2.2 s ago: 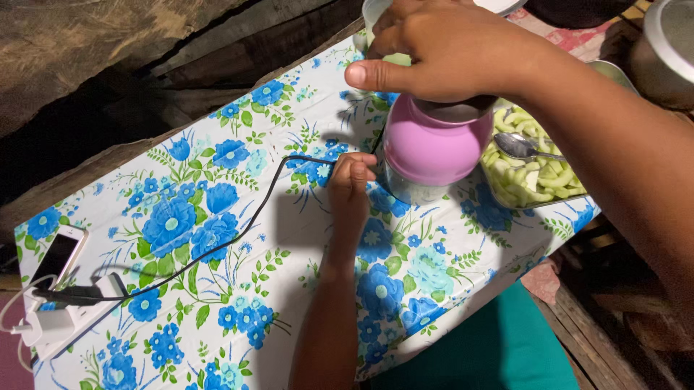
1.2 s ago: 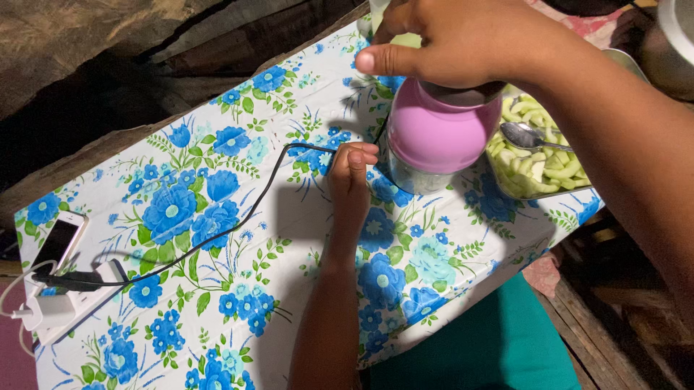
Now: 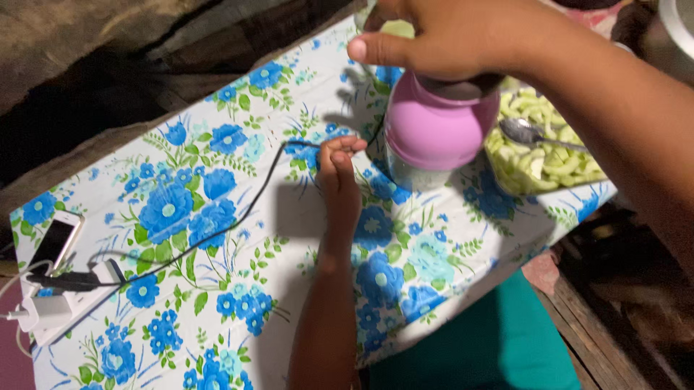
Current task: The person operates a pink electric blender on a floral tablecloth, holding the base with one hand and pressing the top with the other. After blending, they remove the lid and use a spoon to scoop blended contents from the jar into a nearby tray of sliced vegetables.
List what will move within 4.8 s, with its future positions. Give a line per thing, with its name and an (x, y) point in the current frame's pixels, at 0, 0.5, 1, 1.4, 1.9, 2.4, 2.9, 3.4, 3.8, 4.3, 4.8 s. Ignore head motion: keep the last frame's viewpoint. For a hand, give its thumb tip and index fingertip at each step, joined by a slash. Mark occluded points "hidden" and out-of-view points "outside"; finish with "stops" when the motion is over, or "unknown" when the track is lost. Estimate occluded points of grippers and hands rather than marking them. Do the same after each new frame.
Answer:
pink electric blender: (439, 122) (441, 116) (440, 118) (433, 120) (431, 123) (422, 119) (440, 120) (439, 125) (445, 123) stops
left hand: (336, 150)/(354, 140) (340, 143)/(353, 140) (351, 142)/(366, 146) (355, 142)/(357, 136) (383, 157)/(353, 123) (404, 191)/(369, 127) (403, 190)/(373, 132) (414, 195)/(379, 131) (416, 189)/(381, 127) (398, 180)/(371, 121) (421, 197)/(388, 116)
right hand: (354, 57)/(374, 38) (363, 55)/(382, 25) (366, 30)/(385, 13) (371, 55)/(391, 32) (367, 32)/(395, 29) (361, 90)/(363, 41) (402, 76)/(387, 50) (391, 91)/(382, 55) (365, 57)/(391, 29) (381, 76)/(392, 39) (372, 69)/(387, 37)

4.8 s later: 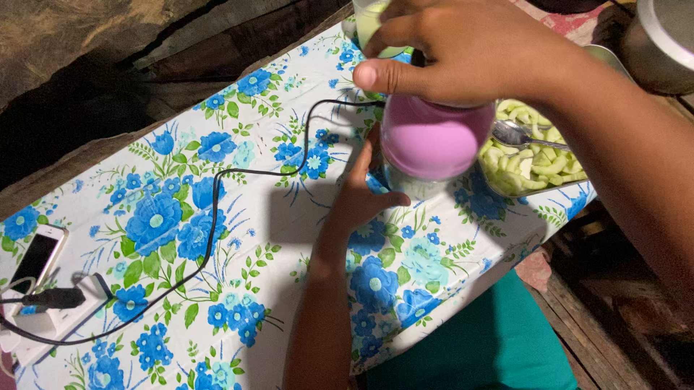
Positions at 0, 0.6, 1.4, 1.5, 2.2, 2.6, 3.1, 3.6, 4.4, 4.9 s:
pink electric blender: (435, 134) (429, 131) (433, 137) (426, 134) (424, 131) (427, 132) (428, 135) (432, 135) (427, 128) (425, 116)
left hand: (413, 205)/(378, 124) (399, 193)/(366, 123) (422, 209)/(378, 127) (421, 203)/(374, 132) (417, 204)/(373, 127) (423, 202)/(375, 131) (411, 200)/(373, 129) (409, 202)/(370, 133) (370, 157)/(358, 144) (393, 178)/(361, 124)
right hand: (357, 82)/(373, 49) (349, 82)/(367, 52) (361, 90)/(381, 57) (355, 101)/(366, 58) (356, 67)/(379, 47) (346, 88)/(366, 51) (355, 97)/(364, 64) (352, 70)/(384, 49) (353, 67)/(376, 53) unknown

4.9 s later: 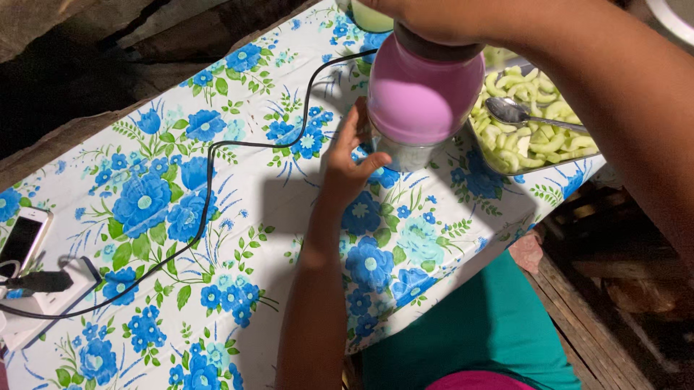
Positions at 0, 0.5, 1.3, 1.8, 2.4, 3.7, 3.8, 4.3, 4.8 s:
left hand: (391, 160)/(358, 105) (395, 163)/(364, 101) (395, 165)/(362, 108) (394, 168)/(364, 107) (395, 165)/(364, 106) (397, 171)/(368, 109) (396, 174)/(361, 107) (395, 161)/(364, 111) (397, 169)/(361, 110)

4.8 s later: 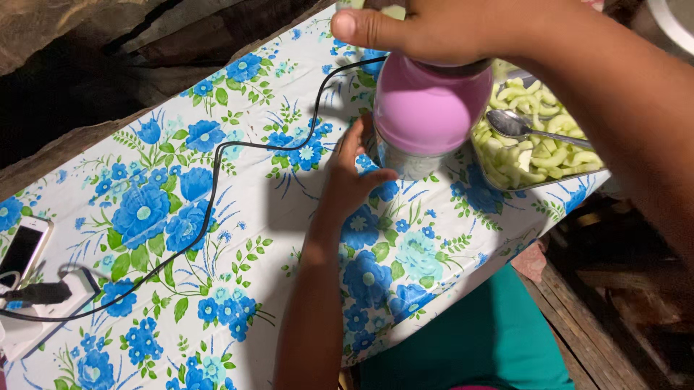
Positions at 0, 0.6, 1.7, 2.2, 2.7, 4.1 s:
left hand: (396, 178)/(362, 119) (392, 170)/(369, 117) (390, 166)/(370, 120) (391, 165)/(369, 119) (390, 162)/(369, 118) (388, 159)/(367, 119)
right hand: (348, 35)/(365, 24) (341, 28)/(376, 18) (349, 35)/(374, 18) (345, 37)/(367, 15) (350, 27)/(374, 11) (354, 30)/(379, 18)

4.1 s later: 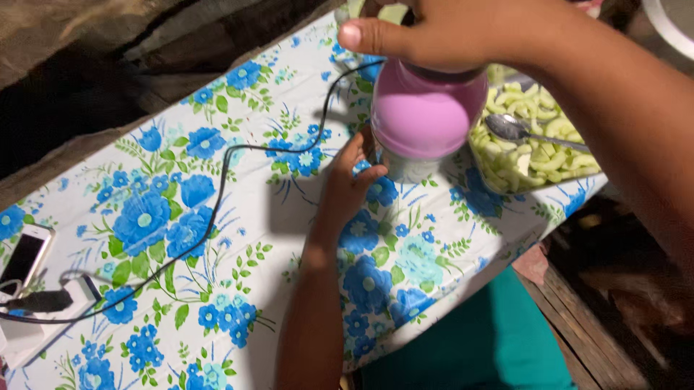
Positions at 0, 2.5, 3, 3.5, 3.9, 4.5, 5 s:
left hand: (387, 166)/(366, 126) (415, 186)/(371, 120) (414, 184)/(371, 117) (394, 166)/(355, 117) (361, 152)/(365, 156) (395, 172)/(369, 128) (387, 160)/(363, 129)

